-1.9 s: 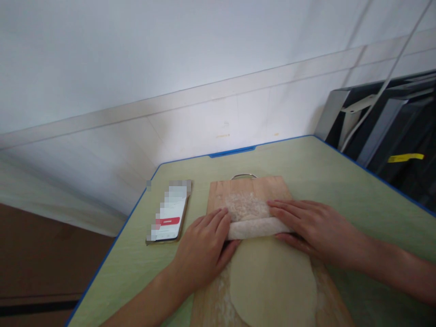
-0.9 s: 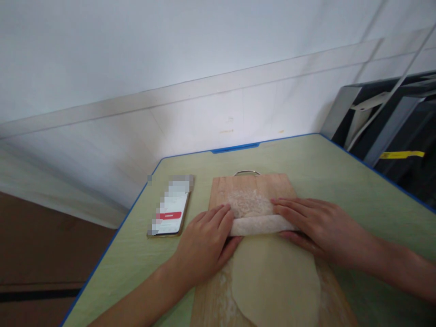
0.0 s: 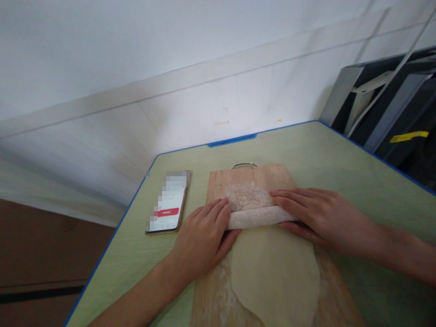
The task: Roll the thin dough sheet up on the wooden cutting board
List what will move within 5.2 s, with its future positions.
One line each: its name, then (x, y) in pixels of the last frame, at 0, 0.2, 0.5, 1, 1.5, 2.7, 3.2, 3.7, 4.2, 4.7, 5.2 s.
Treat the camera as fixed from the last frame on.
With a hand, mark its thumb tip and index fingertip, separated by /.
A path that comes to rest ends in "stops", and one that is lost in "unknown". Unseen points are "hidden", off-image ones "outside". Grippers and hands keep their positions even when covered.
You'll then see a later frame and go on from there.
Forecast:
left hand: (236, 230)/(234, 210) (236, 229)/(234, 208) (241, 238)/(235, 211) (244, 235)/(228, 206) (239, 229)/(228, 203) (238, 226)/(228, 201) (235, 225)/(229, 200) (235, 224)/(229, 199) (235, 224)/(230, 201) (235, 225)/(230, 205) (234, 224)/(229, 205)

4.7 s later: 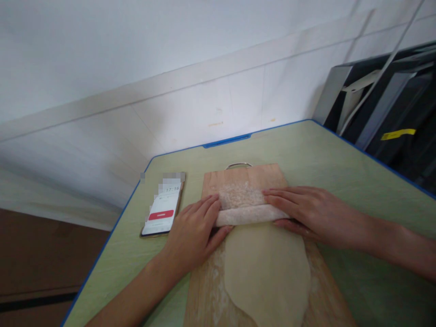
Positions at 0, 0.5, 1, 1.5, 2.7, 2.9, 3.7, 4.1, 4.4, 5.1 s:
floured wooden rolling pin: (250, 214) (250, 214) (250, 215) (251, 217) (250, 216) (248, 212) (247, 205) (249, 213) stops
left hand: (229, 226)/(224, 206) (228, 225)/(223, 206) (228, 225)/(223, 207) (229, 228)/(225, 205) (230, 228)/(220, 201) (229, 223)/(221, 199) (229, 214)/(217, 193) (230, 225)/(222, 202) (231, 222)/(222, 199) (228, 225)/(220, 204)
right hand: (275, 219)/(263, 203) (276, 220)/(264, 205) (276, 220)/(265, 203) (276, 225)/(264, 204) (276, 218)/(266, 196) (274, 213)/(263, 195) (272, 197)/(263, 186) (275, 212)/(264, 196) (274, 206)/(265, 192) (274, 208)/(262, 194)

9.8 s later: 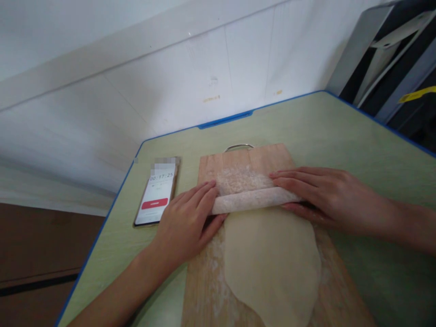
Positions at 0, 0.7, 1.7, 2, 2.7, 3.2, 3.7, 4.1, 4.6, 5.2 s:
left hand: (223, 214)/(220, 194) (229, 223)/(225, 194) (234, 225)/(219, 194) (227, 209)/(214, 186) (231, 220)/(214, 189) (235, 224)/(220, 192) (230, 219)/(218, 190) (229, 216)/(219, 188) stops
right hand: (284, 204)/(272, 188) (281, 205)/(267, 186) (282, 212)/(270, 187) (281, 193)/(265, 178) (282, 214)/(270, 187) (283, 212)/(272, 186) (283, 209)/(273, 186) (282, 207)/(271, 184) stops

